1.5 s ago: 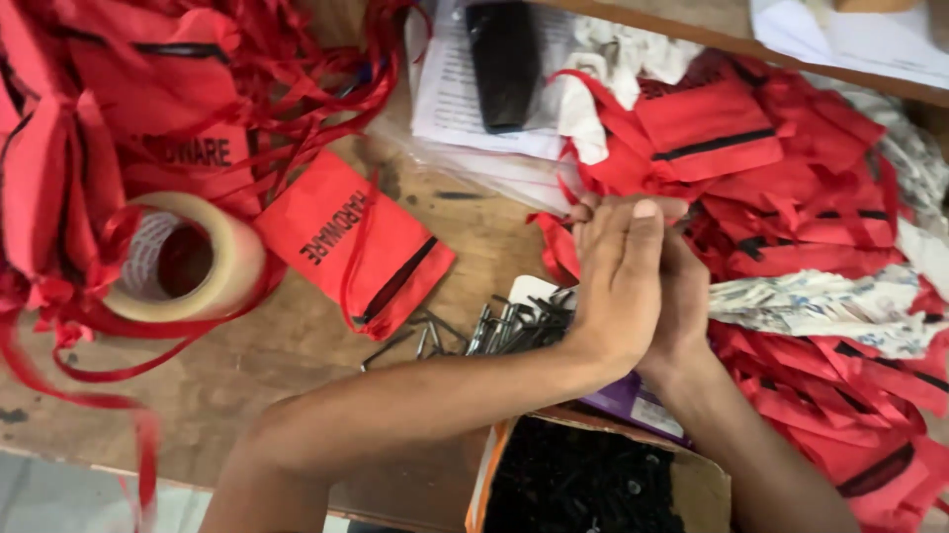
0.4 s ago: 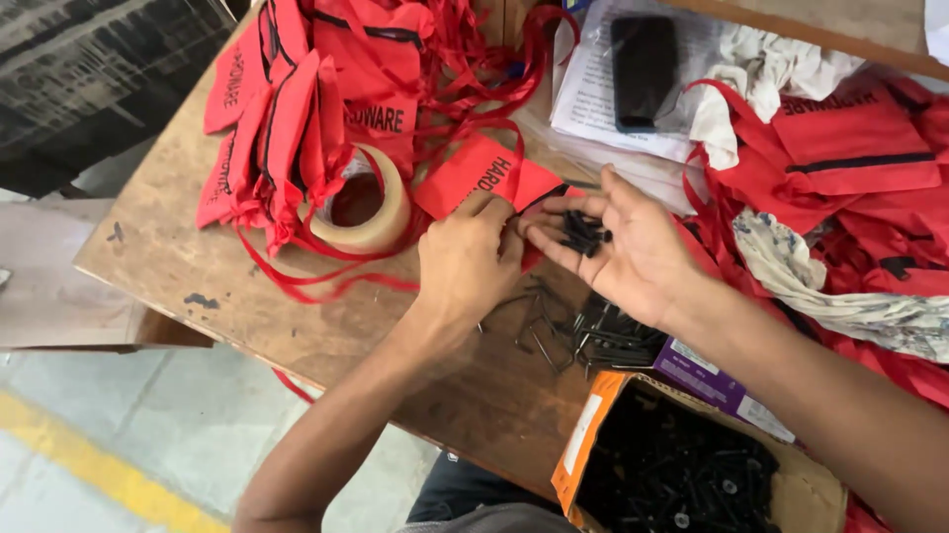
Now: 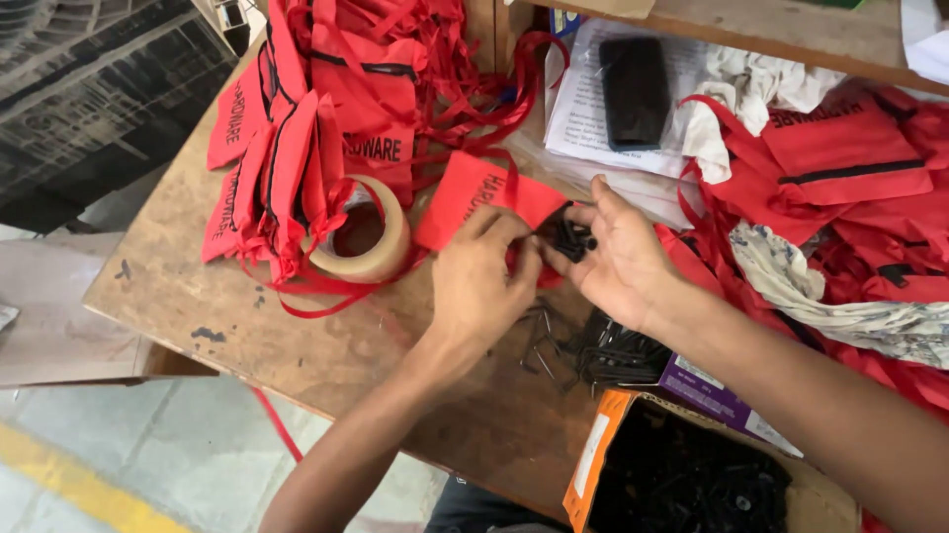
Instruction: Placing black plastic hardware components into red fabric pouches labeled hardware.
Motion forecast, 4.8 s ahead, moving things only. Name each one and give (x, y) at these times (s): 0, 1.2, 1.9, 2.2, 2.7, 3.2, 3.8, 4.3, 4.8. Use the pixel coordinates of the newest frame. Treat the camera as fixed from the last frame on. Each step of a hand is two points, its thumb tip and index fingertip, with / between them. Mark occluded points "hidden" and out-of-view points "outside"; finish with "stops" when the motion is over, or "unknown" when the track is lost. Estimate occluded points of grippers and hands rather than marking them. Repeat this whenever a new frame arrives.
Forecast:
red HARDWARE zip pouch: (486, 204) (513, 218) (332, 245) (168, 161) (183, 152) hidden hidden hidden hidden
red HARDWARE zip pouch: (845, 151) (845, 151) (845, 151) (845, 151) (845, 151) (845, 151) (845, 151) (828, 138) (843, 129)
left hand: (529, 243)/(523, 235) (482, 205)/(479, 203) (335, 331)/(281, 233) (177, 232)/(174, 174) (212, 330)/(196, 269) (427, 409)/(429, 378) (582, 334)/(583, 325) (577, 333)/(578, 321) (540, 307)/(540, 298)
right hand: (600, 180)/(562, 214) (583, 229)/(572, 165) (595, 282)/(610, 174) (644, 299)/(658, 226) (784, 331)/(785, 280) (753, 427)/(740, 392) outside (884, 185)/(857, 170) (911, 154)/(918, 163)

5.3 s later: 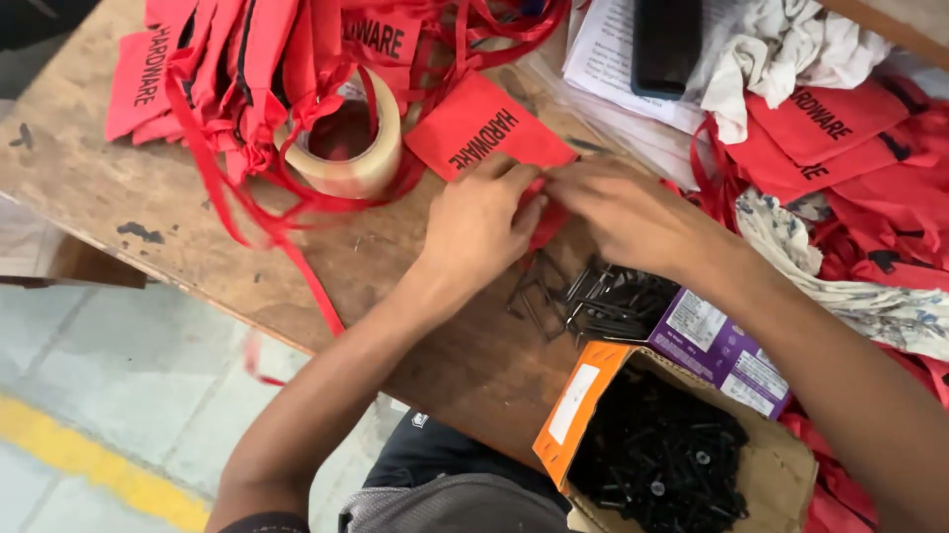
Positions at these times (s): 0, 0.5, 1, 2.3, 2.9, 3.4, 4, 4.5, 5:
red HARDWARE zip pouch: (491, 148) (503, 151) (502, 152) (488, 183) (484, 182) stops
handful of black screws: hidden hidden hidden hidden hidden hidden (646, 256) (627, 227) (625, 226)
left hand: (542, 206)/(539, 178) (533, 194)/(524, 189) (529, 182)/(507, 177) (560, 222)/(538, 208) (552, 222)/(542, 214) (585, 235)/(574, 229) (633, 200)/(681, 227) (606, 186)/(650, 201) (600, 178)/(652, 202)
right hand: (593, 221)/(552, 189) (617, 244)/(630, 236) (607, 158)/(611, 162) (708, 473)/(675, 428) (660, 511)/(618, 446) (706, 477)/(694, 447) (676, 245)/(667, 217) (673, 198)/(674, 166) (666, 202)/(668, 180)

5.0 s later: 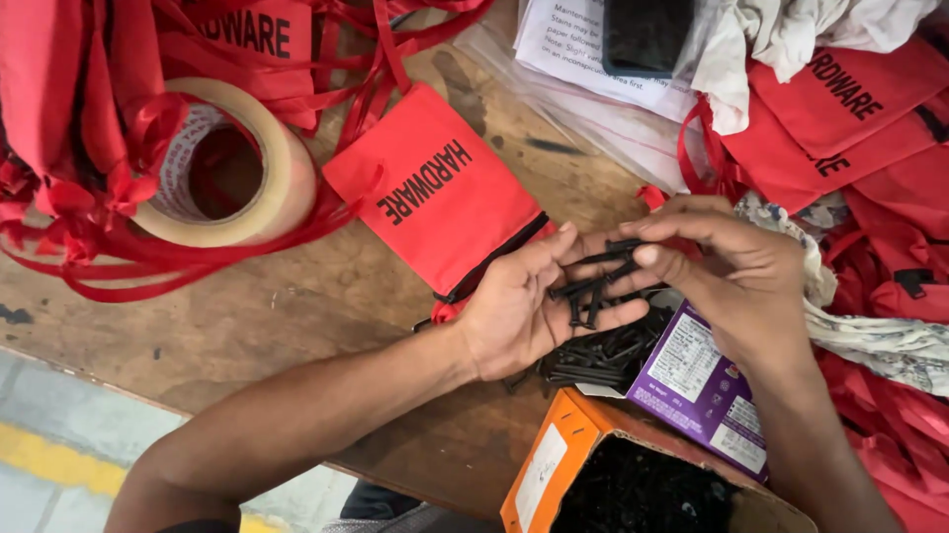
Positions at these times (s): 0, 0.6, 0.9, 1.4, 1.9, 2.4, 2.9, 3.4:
left hand: (566, 221)/(635, 240) (564, 222)/(624, 246) (554, 217)/(624, 237) (537, 208)/(618, 226) (538, 206)/(629, 226) (552, 215)/(643, 240) (549, 214)/(641, 240) (550, 209)/(644, 233)
right hand: (650, 251)/(652, 226) (635, 265)/(629, 237) (632, 280)/(630, 249) (612, 360)/(611, 338) (668, 495)/(638, 471) (643, 290)/(633, 250) (659, 278)/(651, 225) (663, 301)/(612, 278)

